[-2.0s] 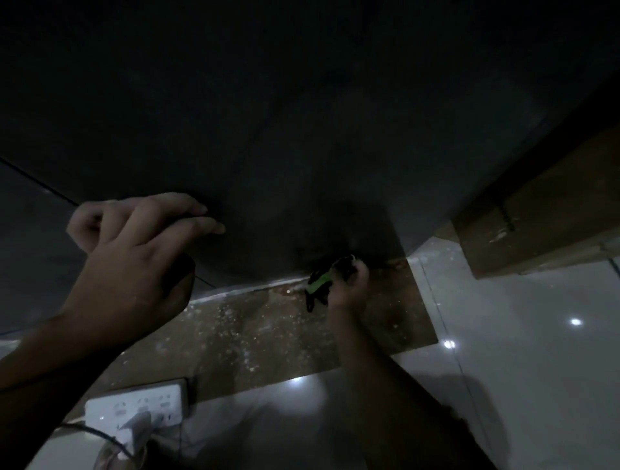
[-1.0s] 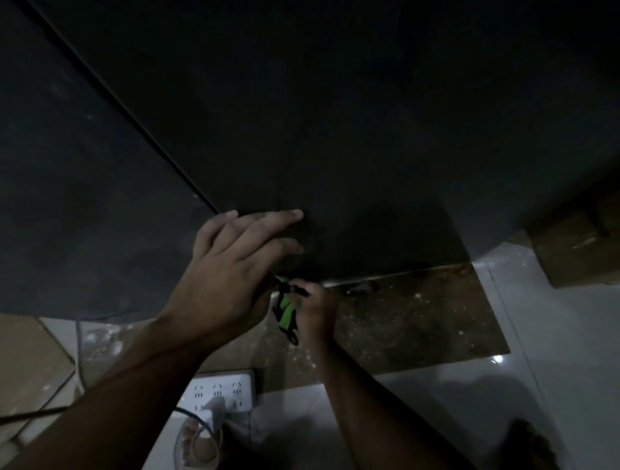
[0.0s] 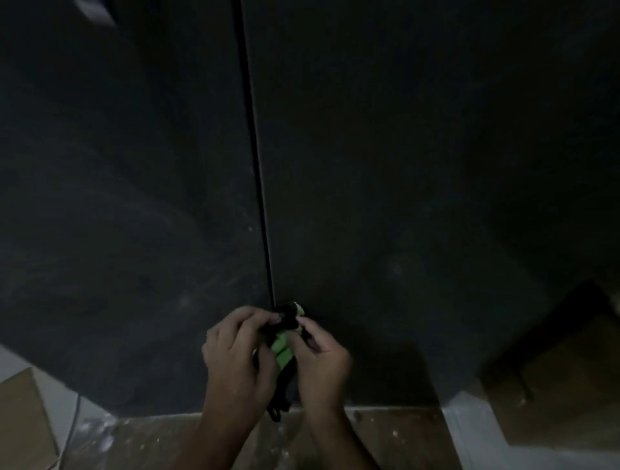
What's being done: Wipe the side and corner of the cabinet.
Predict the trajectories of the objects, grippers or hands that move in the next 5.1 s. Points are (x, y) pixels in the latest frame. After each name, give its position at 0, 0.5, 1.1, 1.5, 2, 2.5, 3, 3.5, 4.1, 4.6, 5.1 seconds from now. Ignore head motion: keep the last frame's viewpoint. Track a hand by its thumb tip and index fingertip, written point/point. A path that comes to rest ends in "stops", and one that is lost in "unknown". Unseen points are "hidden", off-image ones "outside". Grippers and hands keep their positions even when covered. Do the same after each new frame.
green, black and gray cleaning cloth: (284, 354) (292, 165) outside outside hidden hidden hidden outside outside hidden hidden
left hand: (263, 348)/(276, 318) (319, 224)/(282, 162) outside unknown
right hand: (287, 336)/(291, 320) (317, 169)/(294, 116) (498, 81)/outside unknown

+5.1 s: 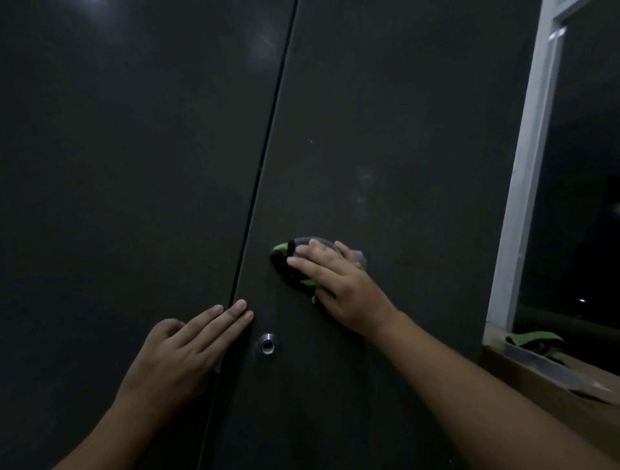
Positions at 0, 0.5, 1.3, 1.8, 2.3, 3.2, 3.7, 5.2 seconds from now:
green, black and gray cleaning cloth: (308, 264) (295, 349) (410, 456) (445, 415) (325, 364) (15, 344) outside outside
right hand: (320, 286)/(294, 257) (303, 375)/(287, 335) (411, 457)/(437, 431) (444, 413)/(475, 393) (320, 399)/(312, 352) (101, 346)/(74, 280) (90, 303)/(79, 257) (82, 320)/(75, 268)

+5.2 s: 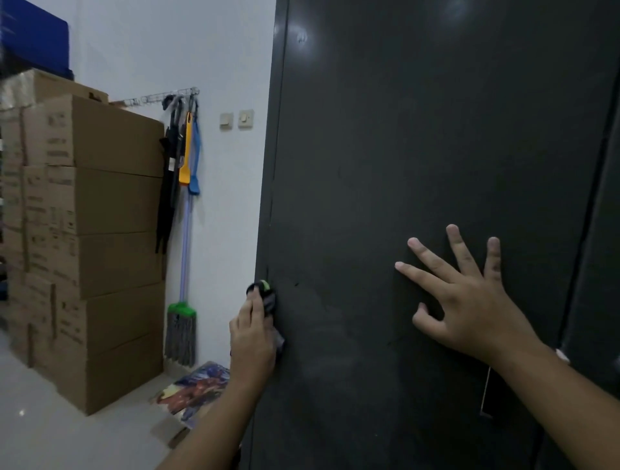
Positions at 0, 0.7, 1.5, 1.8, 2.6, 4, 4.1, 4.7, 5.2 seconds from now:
green, black and gray cleaning cloth: (265, 310) (351, 333) (354, 356) (381, 384) (445, 383) (396, 465) (379, 423) (272, 390) (310, 402)
left hand: (268, 316)/(255, 288) (363, 357)/(368, 318) (367, 372)/(359, 339) (376, 396)/(398, 375) (455, 421)/(472, 380) outside (374, 441)/(399, 420) (268, 375)/(246, 357) (314, 399)/(298, 374)
right hand: (419, 309)/(401, 264) (420, 308)/(401, 268) (423, 300)/(400, 264) (425, 301)/(399, 268) (515, 307)/(484, 267) (426, 337)/(408, 296) (427, 338)/(407, 299) (413, 359)/(397, 303) (413, 363)/(399, 305)

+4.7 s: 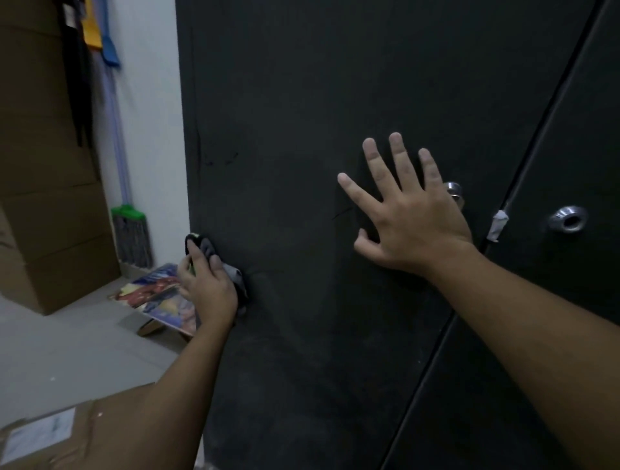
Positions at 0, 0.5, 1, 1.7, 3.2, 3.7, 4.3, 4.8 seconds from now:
green, black and gray cleaning cloth: (219, 271) (257, 279) (216, 294) (231, 333) (398, 360) (402, 342) (397, 383) (438, 324)
left hand: (213, 257)/(188, 241) (261, 276)/(244, 254) (209, 285)/(193, 273) (220, 312)/(203, 312) (417, 393)/(407, 347) (406, 347)/(404, 315) (407, 402)/(413, 364) (431, 333)/(443, 296)
right hand: (359, 228)/(348, 170) (359, 232)/(350, 172) (362, 234)/(349, 180) (360, 238)/(350, 187) (358, 246)/(345, 200) (465, 340)/(457, 286) (456, 429)/(472, 376) (450, 453)/(463, 394)

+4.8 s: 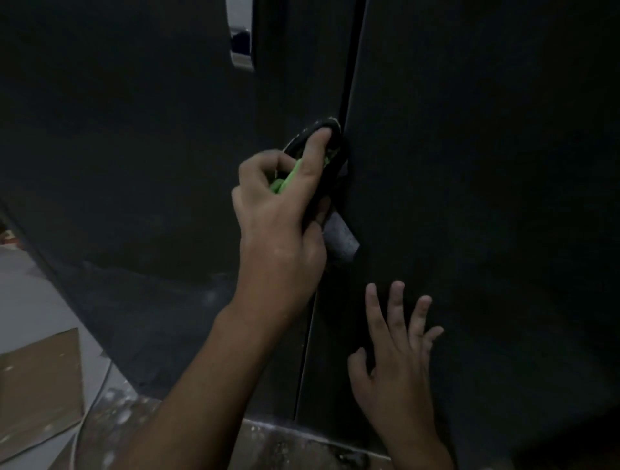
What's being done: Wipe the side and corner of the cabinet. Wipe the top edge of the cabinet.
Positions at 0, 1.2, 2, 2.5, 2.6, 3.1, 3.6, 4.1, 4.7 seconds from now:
green, black and gray cleaning cloth: (315, 182) (179, 281) (279, 353) (224, 307) (189, 297) (87, 296) (84, 284) (70, 277) (45, 246)
left hand: (309, 201)/(314, 129) (171, 275)/(137, 258) (272, 382)/(297, 345) (228, 325)/(237, 292) (186, 313)/(193, 275) (60, 282)/(29, 270) (47, 266)/(24, 252) (33, 259)/(8, 245) (14, 228)/outside
right hand: (358, 354)/(372, 284) (355, 342)/(368, 297) (353, 330)/(368, 295) (358, 337)/(341, 293) (348, 342)/(335, 293) (263, 346)/(256, 293) (229, 375)/(206, 319) (240, 335)/(228, 276) (245, 335)/(231, 281)

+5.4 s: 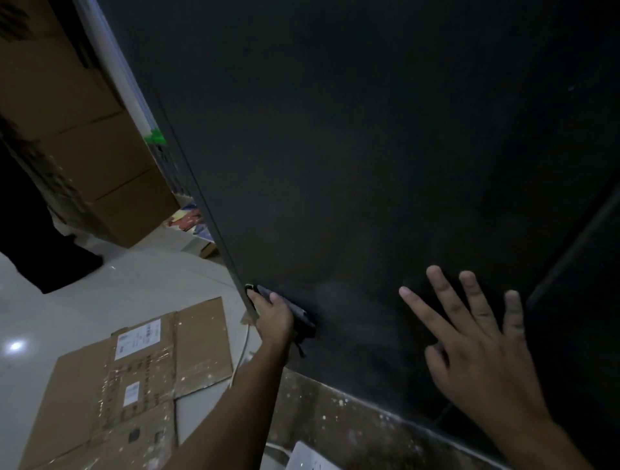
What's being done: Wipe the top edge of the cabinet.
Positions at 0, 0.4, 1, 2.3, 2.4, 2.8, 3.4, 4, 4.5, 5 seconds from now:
green, black and gray cleaning cloth: (288, 311) (308, 289) (405, 316) (361, 340) (353, 338) (322, 320) (336, 327) (294, 339) (245, 276) (255, 317)
left hand: (272, 293)/(247, 289) (319, 287)/(290, 270) (432, 325)/(412, 293) (369, 331)/(366, 332) (344, 323)/(353, 321) (325, 324)/(312, 311) (334, 324)/(316, 313) (270, 327)/(267, 325) (245, 274)/(229, 265) (252, 313)/(239, 306)
right hand: (440, 342)/(412, 286) (445, 345)/(414, 289) (545, 342)/(533, 265) (497, 330)/(529, 276) (498, 331)/(528, 276) (494, 331)/(527, 274) (408, 372)/(392, 308) (353, 349)/(336, 302) (307, 304)/(275, 257) (300, 311)/(272, 275)

